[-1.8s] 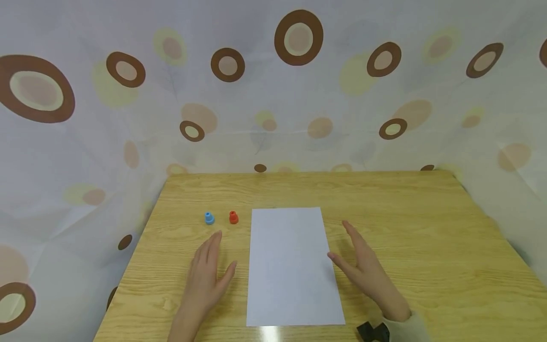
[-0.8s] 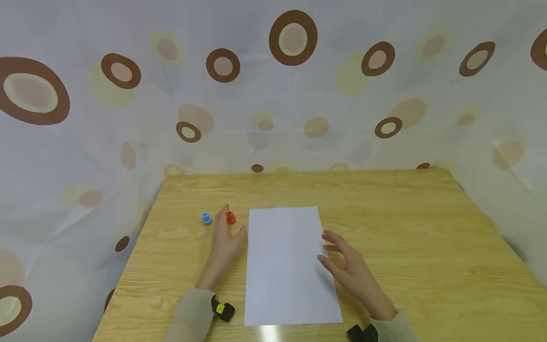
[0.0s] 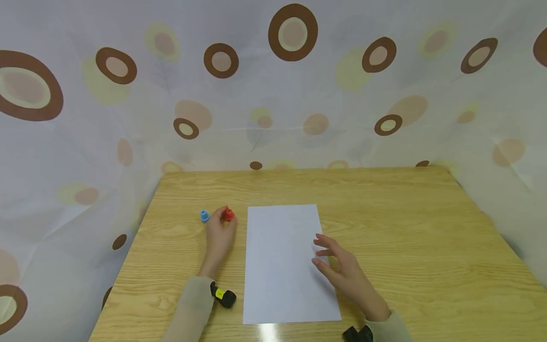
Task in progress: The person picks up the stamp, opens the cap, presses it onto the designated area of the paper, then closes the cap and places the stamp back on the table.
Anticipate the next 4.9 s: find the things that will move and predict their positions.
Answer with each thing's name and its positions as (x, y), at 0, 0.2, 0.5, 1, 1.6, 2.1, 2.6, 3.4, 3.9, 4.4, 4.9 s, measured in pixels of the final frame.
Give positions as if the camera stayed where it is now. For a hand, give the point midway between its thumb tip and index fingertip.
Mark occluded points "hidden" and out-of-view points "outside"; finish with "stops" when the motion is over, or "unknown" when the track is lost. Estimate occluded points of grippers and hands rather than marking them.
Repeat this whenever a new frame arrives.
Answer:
small red stamp: (229, 214) (230, 213) (231, 215) (239, 218) (261, 234) (276, 252) (290, 271) (298, 276) (301, 272) stops
red stamp cap: (229, 219) hidden hidden hidden (265, 241) (278, 259) (288, 277) (294, 278) (297, 279) (294, 277) (293, 278)
left hand: (240, 211) (240, 211) (242, 213) (252, 217) (272, 233) (287, 249) (299, 267) (304, 271) (306, 275) stops
right hand: (319, 246) (319, 246) (319, 247) (319, 247) (316, 249) (308, 255) (302, 264) (301, 274) stops

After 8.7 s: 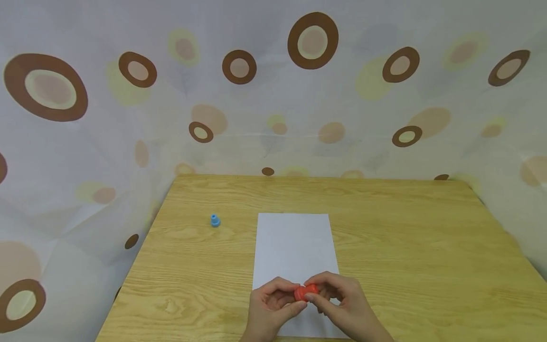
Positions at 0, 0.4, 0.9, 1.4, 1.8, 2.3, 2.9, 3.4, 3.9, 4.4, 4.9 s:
small red stamp: (310, 291) (310, 290) (308, 291) (308, 290) (306, 290) (304, 290) (304, 292) (304, 290) (305, 292) (305, 266) (292, 230)
red stamp cap: (298, 294) (299, 295) (297, 295) (297, 295) (295, 296) (293, 296) (293, 298) (293, 297) (292, 301) (296, 305) (295, 310)
left hand: (307, 291) (307, 291) (307, 290) (307, 291) (304, 292) (304, 293) (304, 295) (304, 294) (301, 297) (301, 303) (300, 307)
right hand: (311, 287) (312, 288) (310, 288) (309, 288) (307, 289) (305, 290) (306, 293) (304, 291) (309, 291) (307, 267) (293, 231)

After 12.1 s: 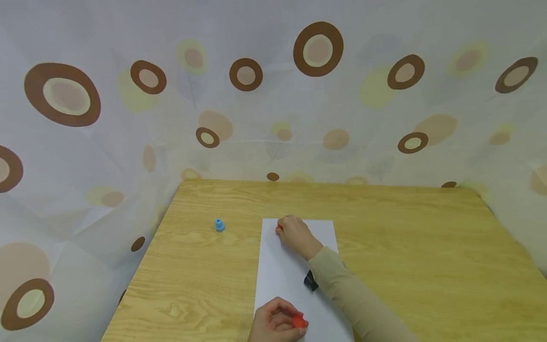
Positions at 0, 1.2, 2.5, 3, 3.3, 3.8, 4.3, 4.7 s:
small red stamp: (279, 229) (277, 267) (275, 277) stops
red stamp cap: (299, 322) (270, 282) stops
left hand: (307, 315) (277, 273) (277, 279) (276, 279) (277, 280) (278, 281) (277, 274) (277, 276)
right hand: (284, 230) (279, 266) (275, 279) stops

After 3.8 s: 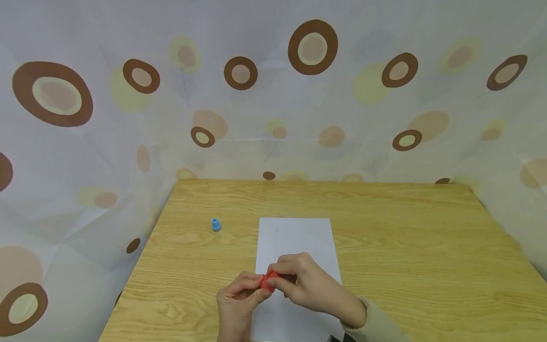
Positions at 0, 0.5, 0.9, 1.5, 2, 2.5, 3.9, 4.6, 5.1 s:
small red stamp: (272, 278) (271, 273) (271, 277) (272, 278) (271, 275) (268, 278) (319, 215) (368, 228) (370, 229)
red stamp cap: (265, 284) (264, 279) (265, 283) (266, 283) (267, 282) (268, 285) (319, 221) (368, 232) (369, 234)
left hand: (275, 279) (274, 273) (274, 275) (275, 276) (279, 280) (277, 281) (287, 299) stops
right hand: (273, 280) (271, 274) (271, 278) (274, 278) (271, 272) (271, 276) (319, 215) (369, 226) (369, 227)

